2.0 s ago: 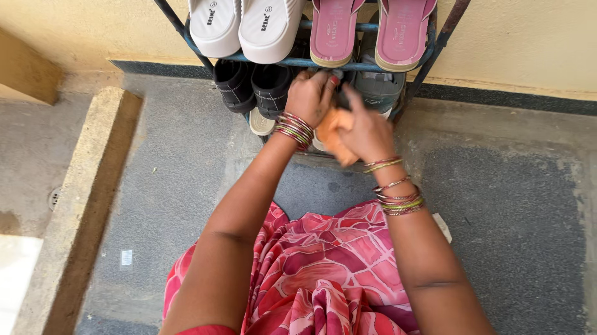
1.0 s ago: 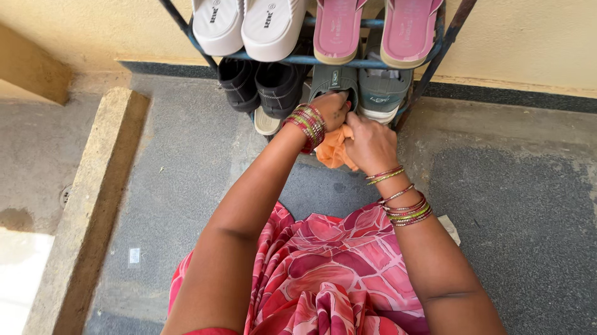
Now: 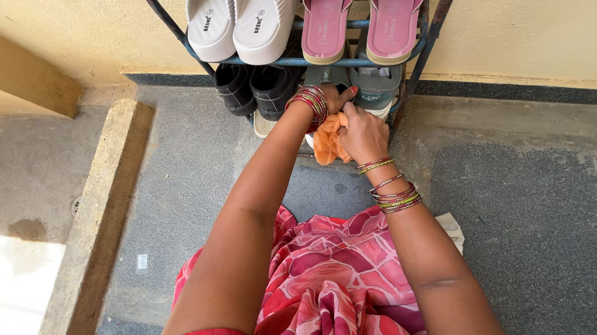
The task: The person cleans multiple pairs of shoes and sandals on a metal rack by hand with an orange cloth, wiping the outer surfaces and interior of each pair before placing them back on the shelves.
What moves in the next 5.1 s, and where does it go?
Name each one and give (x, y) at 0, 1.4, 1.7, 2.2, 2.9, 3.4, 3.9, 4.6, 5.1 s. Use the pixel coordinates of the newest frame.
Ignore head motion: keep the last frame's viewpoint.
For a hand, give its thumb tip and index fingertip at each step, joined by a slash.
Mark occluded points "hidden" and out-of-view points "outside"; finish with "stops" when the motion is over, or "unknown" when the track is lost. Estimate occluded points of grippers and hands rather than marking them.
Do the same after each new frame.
orange cloth: (328, 140) (354, 117) (351, 114) (364, 140) (370, 153) (368, 147) (364, 131) (372, 144) (365, 142)
grey-green sneaker: (328, 80) (316, 102) (320, 88) (313, 87) stops
grey-green sneaker: (378, 88) (378, 88) (362, 80) (366, 82) (370, 86) (367, 86) (361, 85) (366, 87) (368, 89)
left hand: (359, 88)/(336, 107) (329, 136)/(299, 105) (327, 107)/(304, 73) (351, 116)/(356, 95) (348, 135)/(355, 114) (347, 131)/(354, 103) (347, 122)/(344, 87) (358, 124)/(348, 94) (336, 116)/(301, 96)
right hand: (345, 125)/(348, 114) (373, 111)/(377, 73) (370, 107)/(377, 75) (367, 119)/(366, 95) (364, 136)/(358, 106) (369, 129)/(371, 109) (375, 116)/(372, 101) (379, 131)/(377, 121) (371, 131)/(372, 118)

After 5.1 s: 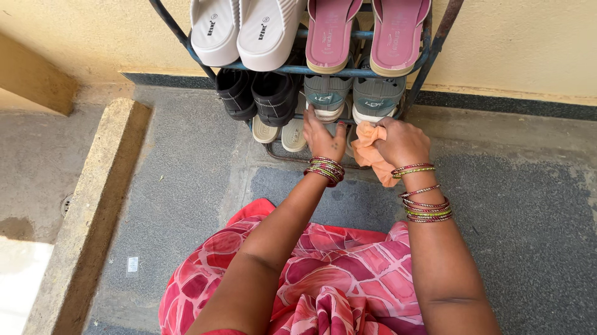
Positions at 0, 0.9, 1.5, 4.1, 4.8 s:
orange cloth: (370, 151) (336, 139) (278, 148) (451, 104) (440, 107)
grey-green sneaker: (378, 99) (363, 110) stops
blue metal shoe rack with footwear: (307, 70) (307, 70) (307, 70) (317, 84) (315, 96)
left hand: (342, 124)/(308, 103) (300, 141)/(292, 125) (272, 113)/(237, 95) (181, 23)/(188, 42) (142, 37)/(166, 52)
right hand: (377, 140)/(378, 127) (350, 137)/(351, 119) (286, 140)/(283, 112) (481, 60)/(475, 52) (465, 62)/(464, 56)

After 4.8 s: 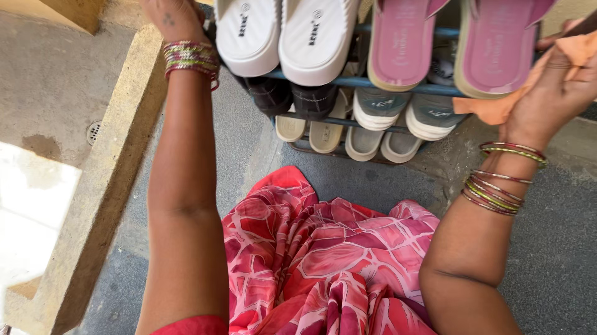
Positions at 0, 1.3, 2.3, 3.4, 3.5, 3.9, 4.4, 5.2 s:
orange cloth: (513, 98) (496, 120) (496, 135) outside outside outside outside outside
blue metal shoe rack with footwear: (362, 82) (379, 103) (379, 112) (499, 145) (512, 146) (551, 151) (562, 173) (586, 142)
left hand: outside (215, 73)/(242, 87) (225, 79)/(244, 71) (317, 69)/(335, 59) (327, 65)/(344, 57) (359, 54)/(379, 49) (386, 52)/(408, 56) (396, 31)/(422, 29)
right hand: (568, 41)/(567, 32) (528, 85)/(520, 81) (544, 88)/(523, 78) outside outside outside outside outside

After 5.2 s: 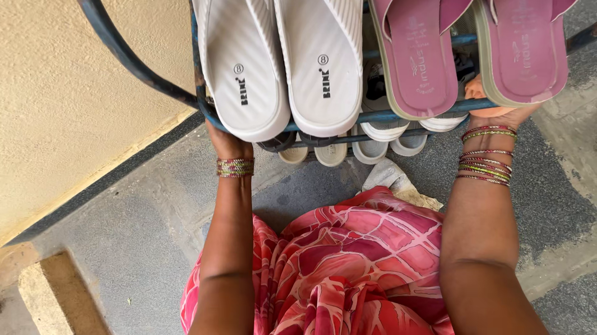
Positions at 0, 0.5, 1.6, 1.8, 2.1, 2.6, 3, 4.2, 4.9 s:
orange cloth: (483, 102) (484, 103) (508, 128) (502, 134) (508, 136) (517, 128) (539, 121) (487, 72) (450, 138)
blue metal shoe rack with footwear: (373, 116) (373, 112) (394, 111) (391, 114) (385, 113) (385, 103) (384, 100) (386, 75) (387, 67)
left hand: (205, 109)/(224, 92) (207, 102)/(223, 87) (228, 78)/(239, 89) (226, 78)/(239, 85) (225, 77)/(241, 82) (222, 76)/(247, 79) (208, 76)/(227, 63) (202, 75)/(191, 53) (176, 65)/(186, 54)
right hand: (560, 75)/(513, 54) (558, 72)/(510, 61) (583, 99)/(555, 85) (580, 98)/(547, 89) (580, 100)/(541, 84) (573, 105)/(535, 90) (578, 113)/(565, 98) (506, 45)/(513, 33) (435, 148)/(431, 145)

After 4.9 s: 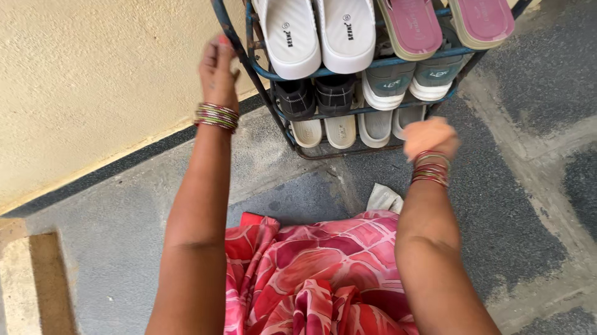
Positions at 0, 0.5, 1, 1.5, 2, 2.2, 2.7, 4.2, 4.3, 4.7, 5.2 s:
orange cloth: (429, 136) (366, 148) (366, 142) (366, 136) (346, 146) (343, 146) (341, 146) (387, 141) (391, 136) (388, 136) (367, 142)
blue metal shoe rack with footwear: (381, 63) (374, 68) (373, 68) (369, 47) (373, 47) (374, 49) (385, 48) (380, 60) (379, 57) (376, 62) (374, 61)
left hand: (225, 40)/(231, 37) (222, 41)/(231, 35) (225, 50)/(229, 42) (240, 57)/(228, 42) (250, 50)/(237, 32) (251, 48)/(241, 30) (262, 39)/(256, 19) (253, 45)/(244, 30) (250, 45)/(241, 31) (251, 47)/(241, 33) (251, 51)/(233, 31)
right hand: (417, 144)/(414, 142) (362, 154)/(366, 146) (362, 142)/(364, 137) (361, 124)/(358, 121) (355, 130)/(349, 127) (353, 128)/(347, 125) (347, 131)/(342, 125) (404, 153)/(395, 145) (425, 122)/(403, 116) (422, 116)/(400, 116) (361, 144)/(368, 145)

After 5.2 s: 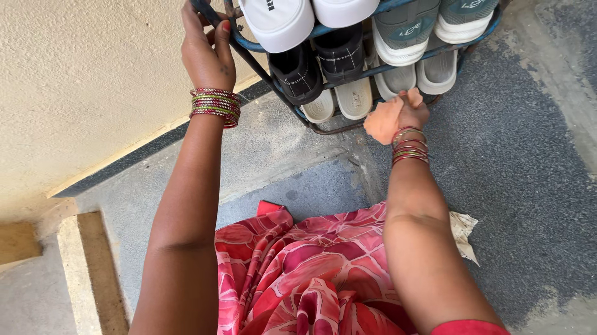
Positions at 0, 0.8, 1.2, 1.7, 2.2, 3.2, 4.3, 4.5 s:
orange cloth: (386, 119) (429, 97) (387, 133) (420, 83) (436, 62) (435, 74) (524, 14) outside
blue metal shoe rack with footwear: (375, 19) (386, 16) (376, 13) (383, 16) (379, 25) (391, 21) (395, 1) (395, 1)
left hand: (223, 20)/outside (262, 53)/(207, 9) (294, 90)/(231, 42) (296, 102)/(246, 49) (284, 86)/(250, 48) (286, 91)/(260, 52) (245, 68)/(209, 42) (223, 38)/(195, 15)
right hand: (378, 121)/(388, 122) (480, 68)/(472, 57) (410, 99)/(424, 80) (452, 50)/(490, 17) (459, 25)/outside (465, 37)/outside outside outside

